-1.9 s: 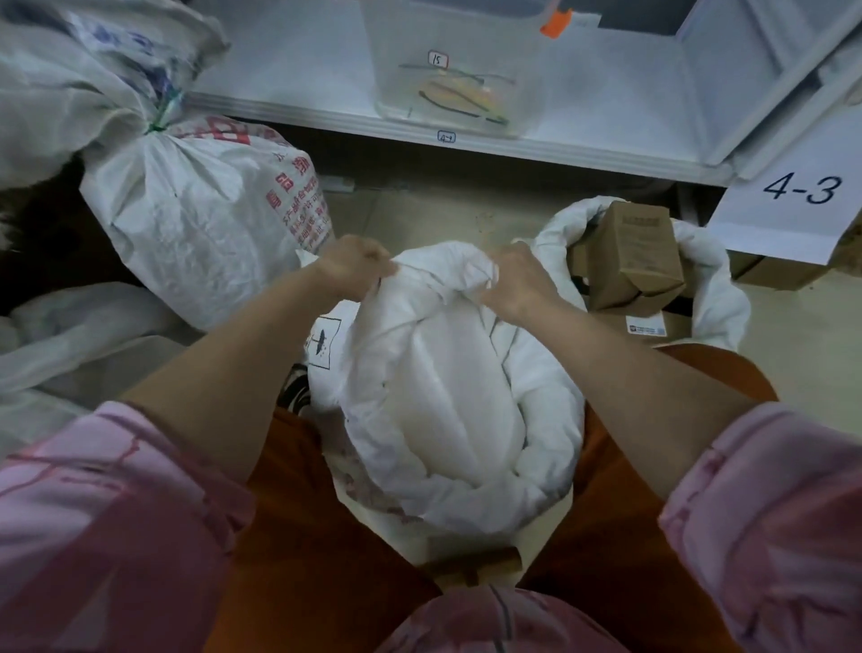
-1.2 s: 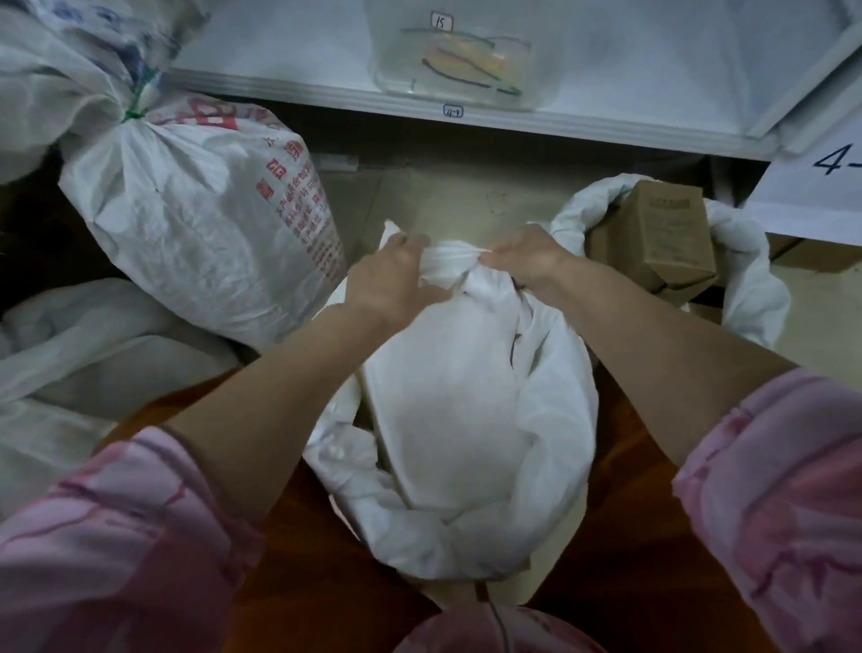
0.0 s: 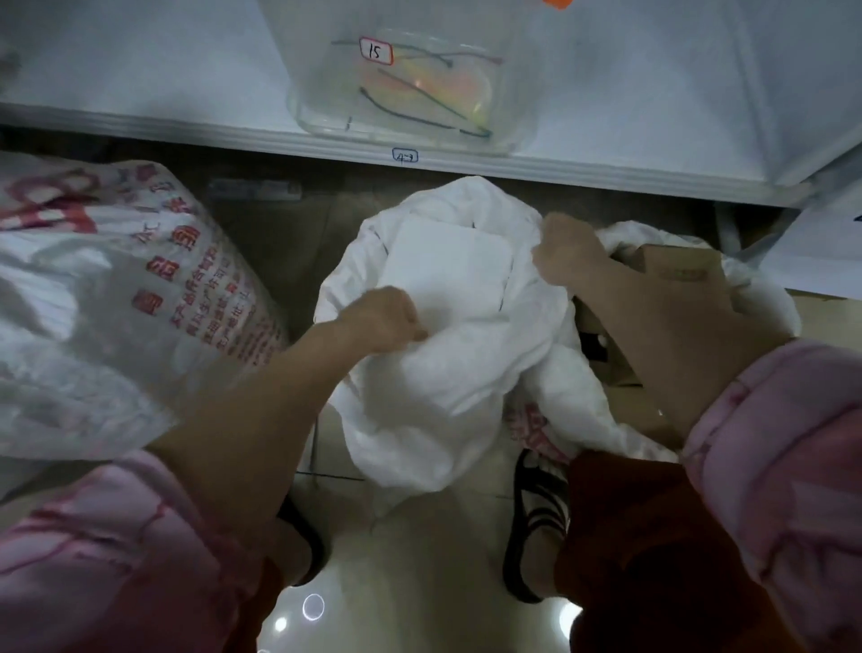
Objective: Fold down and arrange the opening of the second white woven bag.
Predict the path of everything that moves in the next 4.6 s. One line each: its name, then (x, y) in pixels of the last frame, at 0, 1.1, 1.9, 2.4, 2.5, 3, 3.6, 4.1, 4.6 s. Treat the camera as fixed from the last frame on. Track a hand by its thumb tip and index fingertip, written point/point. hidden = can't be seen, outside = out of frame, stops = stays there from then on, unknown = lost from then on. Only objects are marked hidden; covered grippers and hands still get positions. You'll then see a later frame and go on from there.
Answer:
white woven bag with white box inside: (442, 330) (436, 343) (433, 355) (442, 360) (445, 362) (449, 364) (446, 281) stops
left hand: (423, 326)/(411, 325) (425, 460)/(419, 462) (330, 454)/(340, 441) (380, 430)/(395, 416) (418, 429)/(427, 395) (438, 419)/(424, 386) (421, 493)/(405, 443) outside/(230, 640) outside
right hand: (543, 246)/(551, 237) (467, 445)/(462, 434) (558, 494)/(533, 477) (462, 508)/(470, 463) (459, 508)/(456, 473) (542, 523)/(530, 513) (513, 540)/(509, 509) outside/(312, 625) outside

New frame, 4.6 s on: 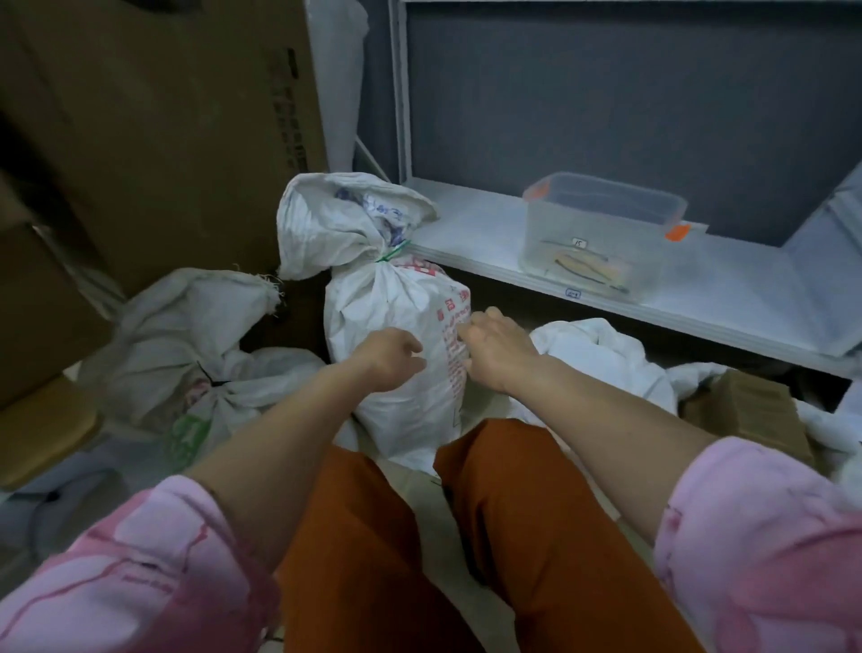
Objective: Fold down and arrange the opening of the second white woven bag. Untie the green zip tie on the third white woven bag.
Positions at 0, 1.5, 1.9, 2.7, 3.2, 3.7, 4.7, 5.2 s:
white woven bag with red and blue print: (391, 312) (386, 285) (383, 292) (383, 302) (378, 306) (382, 304) (382, 291) (383, 289)
green zip tie: (391, 252) (398, 276) (391, 280) (377, 288) (366, 291) (403, 284) (402, 275) (403, 275)
left hand: (425, 358)/(418, 345) (398, 276)/(383, 265) (378, 273)/(386, 278) (380, 271)/(381, 278) (378, 273)/(383, 276) (385, 286)/(382, 274) (380, 268)/(383, 267) (385, 272)/(388, 269)
right hand: (460, 354)/(458, 336) (407, 268)/(403, 268) (386, 264)/(380, 258) (391, 278)/(389, 275) (382, 283)/(383, 283) (390, 282)/(389, 280) (387, 269)/(390, 272) (392, 266)/(394, 267)

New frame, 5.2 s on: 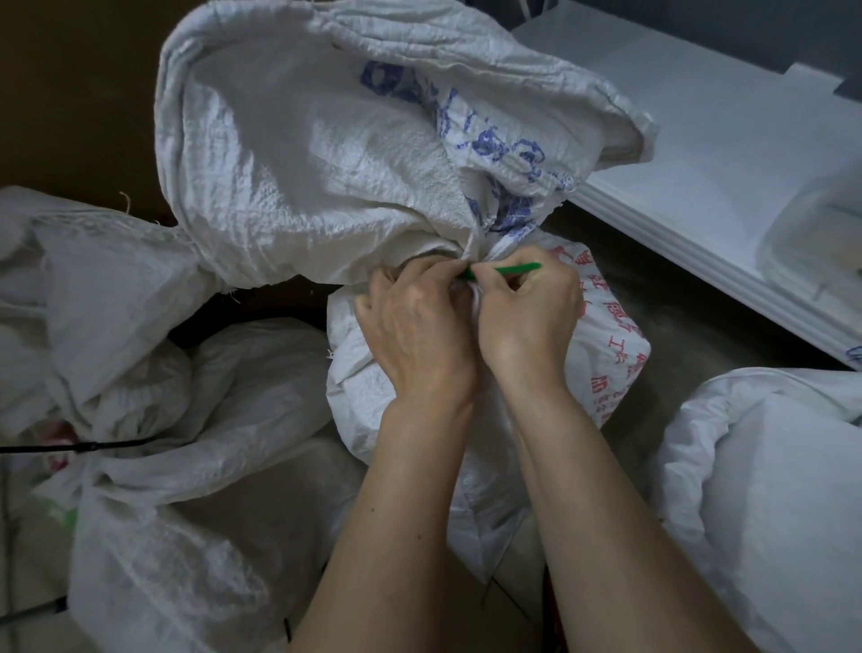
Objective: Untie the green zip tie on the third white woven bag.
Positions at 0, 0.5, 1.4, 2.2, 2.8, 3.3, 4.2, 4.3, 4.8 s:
green zip tie: (501, 271) (516, 274) (494, 268) (517, 246) (492, 222) (515, 269) (526, 263) stops
left hand: (458, 270)/(468, 260) (468, 283)/(466, 277) (461, 269)/(473, 248) (480, 258)/(484, 252) (465, 255)/(454, 267) (457, 286)/(463, 278) (463, 276)/(466, 274) (464, 277)/(465, 274) (471, 282)/(469, 276)
right hand: (478, 260)/(482, 269) (486, 267)/(496, 264) (484, 272)/(475, 255) (500, 267)/(501, 249) (480, 265)/(498, 236) (470, 282)/(508, 249) (473, 275)/(509, 261) (473, 276)/(505, 264) (474, 281)/(525, 245)

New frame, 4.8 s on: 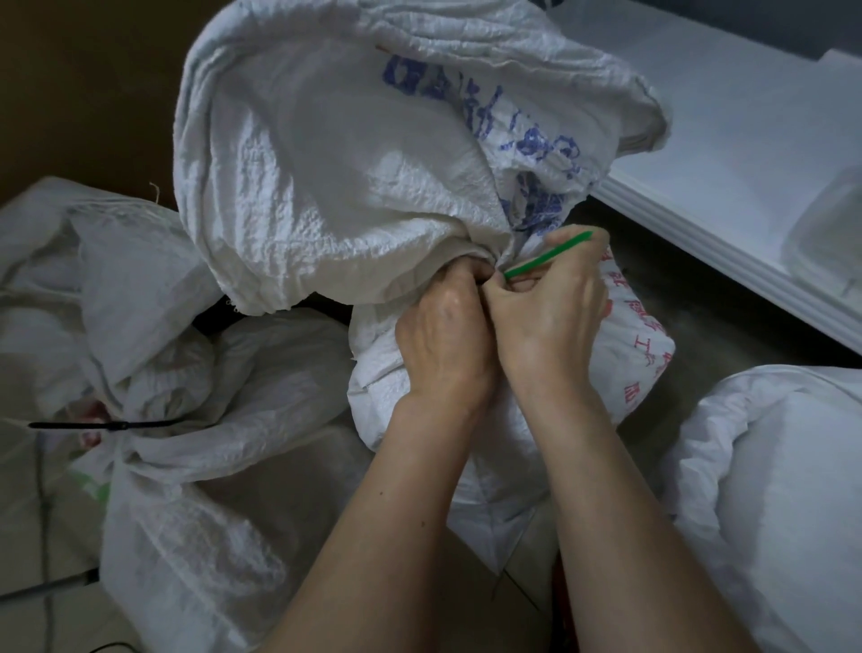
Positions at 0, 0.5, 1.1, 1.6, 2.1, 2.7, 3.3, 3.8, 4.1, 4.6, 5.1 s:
white woven bag with red and blue print: (478, 249) (473, 247) (481, 244) (477, 241) (467, 244) (463, 235) (453, 243) (448, 230) (445, 240) (451, 238) (452, 236)
green zip tie: (543, 257) (534, 266) (546, 270) (545, 246) (525, 229) (549, 254) (512, 232) (503, 231) (505, 224) (504, 225) (513, 228)
left hand: (488, 272)/(486, 267) (486, 269)/(487, 270) (488, 275)/(493, 273) (501, 264)/(502, 261) (489, 263)/(488, 252) (496, 270)/(497, 249) (466, 273)/(458, 257) (461, 272)/(450, 234) (445, 275)/(441, 242) (448, 260)/(447, 260) (466, 261)/(469, 253)
right hand: (490, 272)/(543, 236) (500, 263)/(497, 255) (526, 264)/(525, 264) (516, 253)/(514, 256) (500, 269)/(517, 247) (499, 271)/(529, 262) (485, 276)/(482, 267) (475, 272)/(471, 264) (468, 277)/(466, 268) (484, 263)/(490, 275) (488, 263)/(492, 273)

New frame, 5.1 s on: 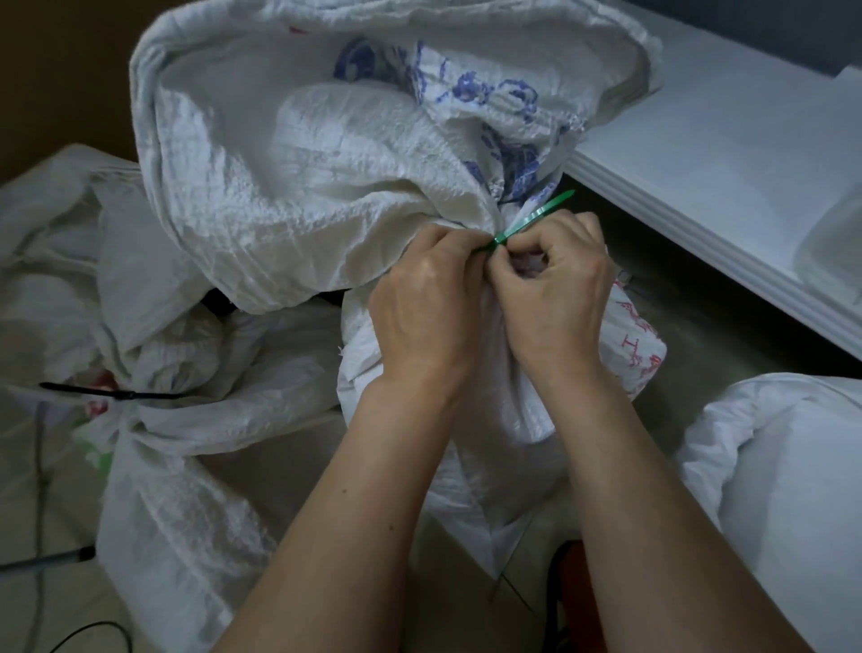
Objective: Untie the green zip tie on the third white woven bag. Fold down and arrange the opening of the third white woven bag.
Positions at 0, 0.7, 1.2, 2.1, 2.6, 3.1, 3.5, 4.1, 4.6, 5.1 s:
white woven bag with red and blue print: (465, 229) (475, 238) (493, 258) (421, 255) (421, 255) (421, 255) (470, 323) (514, 331) (561, 438) (525, 476)
green zip tie: (528, 219) (505, 235) (561, 219) outside outside stops
left hand: (483, 242)/(486, 236) (470, 249)/(472, 241) (481, 252)/(486, 213) outside outside (678, 114)/(639, 56) (322, 97)/(293, 46) unknown
right hand: (504, 247)/(508, 256) (525, 234)/(527, 245) (581, 218)/(580, 220) outside outside (708, 61)/(702, 39) (457, 10)/outside unknown

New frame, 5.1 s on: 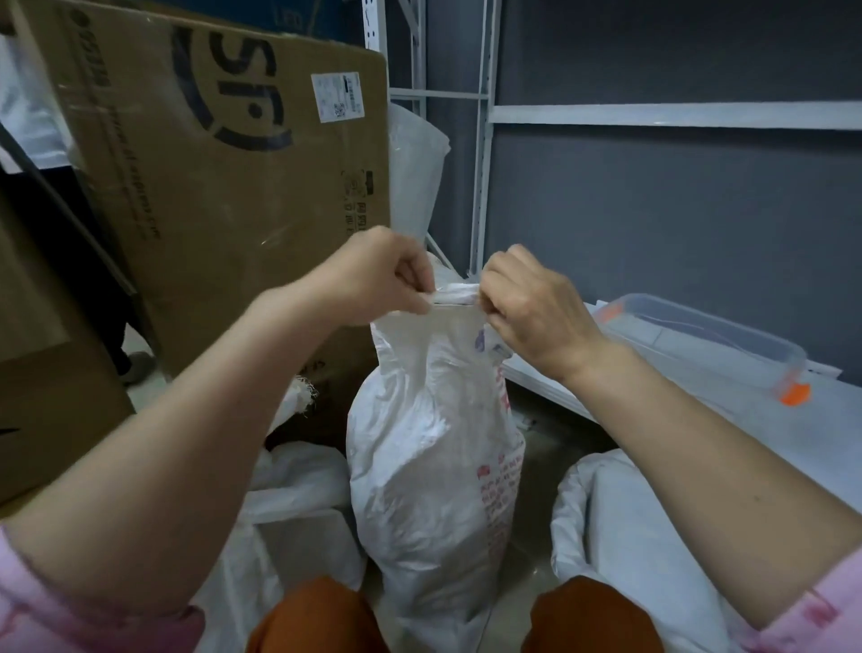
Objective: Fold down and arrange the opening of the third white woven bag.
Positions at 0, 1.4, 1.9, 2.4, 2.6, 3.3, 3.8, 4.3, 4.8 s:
white woven bag with red and blue print: (434, 458) (438, 448) (432, 458) (433, 460) (426, 469) (427, 477) (414, 487) (413, 483) (405, 485)
left hand: (433, 305)/(434, 289) (408, 304)/(395, 294) (401, 296)/(385, 307) (380, 338)/(359, 344) (354, 342)/(329, 355) (367, 325)/(370, 344) (378, 339)/(363, 355) (315, 362)/(318, 377) (328, 336)/(331, 348)
right hand: (504, 293)/(497, 302) (436, 345)/(465, 346) (425, 378)/(405, 385) (428, 295)/(412, 263) (400, 304)/(395, 310) (388, 312)/(390, 312) (370, 341)/(366, 341) (371, 336)/(364, 327) (357, 316)/(357, 310)

